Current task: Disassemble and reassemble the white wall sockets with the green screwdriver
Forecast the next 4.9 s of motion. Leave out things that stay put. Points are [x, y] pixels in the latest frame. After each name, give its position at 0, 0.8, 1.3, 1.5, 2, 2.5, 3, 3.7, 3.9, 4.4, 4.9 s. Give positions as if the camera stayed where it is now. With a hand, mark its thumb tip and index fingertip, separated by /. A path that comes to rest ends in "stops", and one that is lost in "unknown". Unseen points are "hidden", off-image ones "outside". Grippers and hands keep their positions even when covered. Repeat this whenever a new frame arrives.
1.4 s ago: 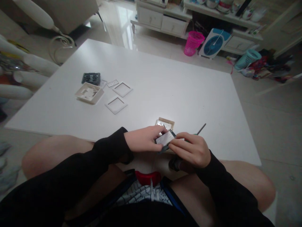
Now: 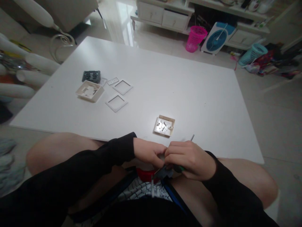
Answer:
dark socket module with white face: [163, 170] [166, 170] [171, 143] [173, 140] [173, 136] [174, 133] [177, 132] [177, 133] [176, 133] [173, 111] [170, 123]
green screwdriver: [182, 165] [182, 165] [193, 134] [197, 130] [198, 131] [200, 139] [203, 135] [198, 132] [195, 132] [207, 125] [203, 126]
left hand: [162, 172]/[163, 169] [164, 168]/[162, 165] [174, 140]/[176, 139] [175, 136]/[175, 137] [172, 127]/[172, 130] [174, 127]/[181, 124] [172, 127]/[179, 125] [171, 129]/[178, 129] [170, 129]/[176, 130] [160, 114]/[167, 107] [168, 133]/[173, 128]
right hand: [171, 163]/[167, 168] [171, 161]/[168, 167] [175, 136]/[178, 135] [178, 128]/[180, 128] [181, 131]/[182, 129] [186, 132]/[184, 132] [185, 128]/[190, 127] [183, 130]/[184, 129] [180, 130]/[182, 128] [189, 118]/[196, 116] [188, 121]/[190, 123]

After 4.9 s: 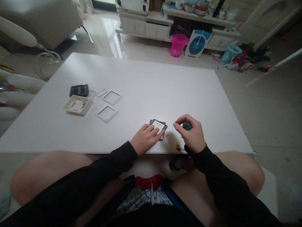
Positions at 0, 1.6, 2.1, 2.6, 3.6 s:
dark socket module with white face: [158, 127] [50, 99] [33, 119] stops
white square mounting box: [159, 134] [55, 107] [40, 125] [42, 126] [45, 127]
white square mounting box: [78, 105] [78, 105] [78, 105] [78, 105] [134, 112]
green screwdriver: [187, 126] [186, 128] [182, 129] [168, 133] [169, 118]
left hand: [159, 137]/[164, 131] [69, 111]/[51, 97] [51, 127]/[30, 120] [65, 114]/[36, 99] [136, 121]/[131, 109]
right hand: [173, 123]/[176, 124] [172, 127]/[175, 127] [174, 132]/[173, 124] [167, 133]/[156, 129] [168, 127]/[158, 129]

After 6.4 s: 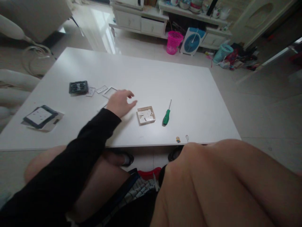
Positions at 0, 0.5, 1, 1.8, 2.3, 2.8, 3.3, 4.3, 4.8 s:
white square mounting box: [146, 115] [146, 115] [146, 115] [141, 116] [141, 116] [141, 116] [139, 116] [143, 117] [143, 117]
dark square switch module: [79, 88] [80, 86] [81, 86] [94, 82] [128, 104] [130, 104] [130, 102] [135, 100] [141, 104]
left hand: [135, 102]/[132, 99] [97, 87]/[82, 91] [93, 87]/[82, 91] [98, 88]/[89, 78] [129, 107]/[126, 99] [130, 108]/[128, 100] [129, 108]/[127, 99] [121, 94]/[136, 94] [131, 99]/[141, 98]

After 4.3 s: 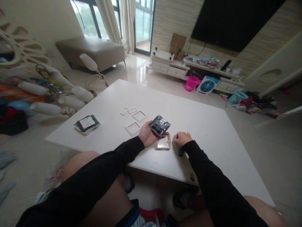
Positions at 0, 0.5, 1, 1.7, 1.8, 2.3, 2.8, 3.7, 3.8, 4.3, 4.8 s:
white square mounting box: [163, 143] [163, 143] [164, 142] [165, 141] [164, 141] [166, 148] [169, 153] [169, 157] stops
dark square switch module: [159, 126] [165, 131] [174, 142] [182, 142] [185, 140] [184, 144] [180, 149] [173, 153] stops
left hand: [153, 121]/[164, 123] [162, 127]/[168, 127] [173, 152]/[178, 136] [167, 151]/[169, 129] [161, 148]/[164, 130] [161, 154]/[168, 137] [166, 161]/[174, 141] [170, 162]/[173, 146] [170, 163]/[173, 146] [168, 163]/[173, 146] [167, 161]/[173, 145]
right hand: [176, 139]/[177, 140] [187, 144]/[187, 143] [184, 147]/[184, 142] [188, 142]/[187, 142] [191, 140]/[191, 141] [190, 141]/[189, 142] [185, 144]/[185, 147] [176, 163]/[174, 145] stops

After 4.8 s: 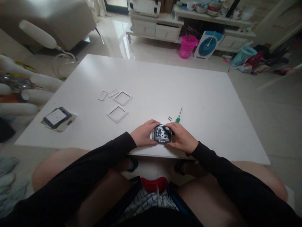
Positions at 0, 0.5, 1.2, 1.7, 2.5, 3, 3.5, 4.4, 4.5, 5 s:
dark square switch module: [162, 134] [163, 134] [167, 130] [176, 120] [171, 125] [166, 131] [162, 132] stops
left hand: [157, 144]/[163, 125] [157, 144]/[163, 126] [158, 143]/[162, 124] [150, 145]/[152, 136] [152, 140]/[158, 118] [154, 140]/[158, 119] [156, 140]/[160, 120] [156, 141]/[159, 123] stops
right hand: [167, 143]/[162, 128] [168, 144]/[163, 127] [171, 139]/[171, 123] [176, 129]/[183, 115] [172, 135]/[176, 121] [168, 140]/[171, 126] [167, 142]/[168, 128] [164, 142]/[164, 128] stops

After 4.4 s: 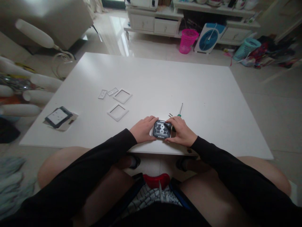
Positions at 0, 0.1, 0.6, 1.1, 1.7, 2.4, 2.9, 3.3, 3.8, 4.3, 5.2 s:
green screwdriver: [179, 115] [179, 115] [179, 115] [179, 115] [179, 115] [179, 115] [179, 115] [179, 115] [179, 115] [179, 115] [195, 108]
left hand: [157, 138]/[160, 120] [157, 138]/[160, 120] [157, 139]/[160, 121] [157, 140]/[160, 121] [156, 139]/[160, 121] [155, 138]/[156, 123] [152, 138]/[159, 114] [156, 140]/[161, 120] [156, 141]/[161, 122] stops
right hand: [165, 139]/[165, 125] [165, 139]/[165, 125] [165, 139]/[165, 125] [164, 140]/[165, 125] [166, 139]/[165, 125] [171, 135]/[170, 121] [169, 134]/[171, 120] [165, 140]/[165, 126] [164, 141]/[164, 125] [172, 126]/[169, 122] [192, 108]/[199, 106]

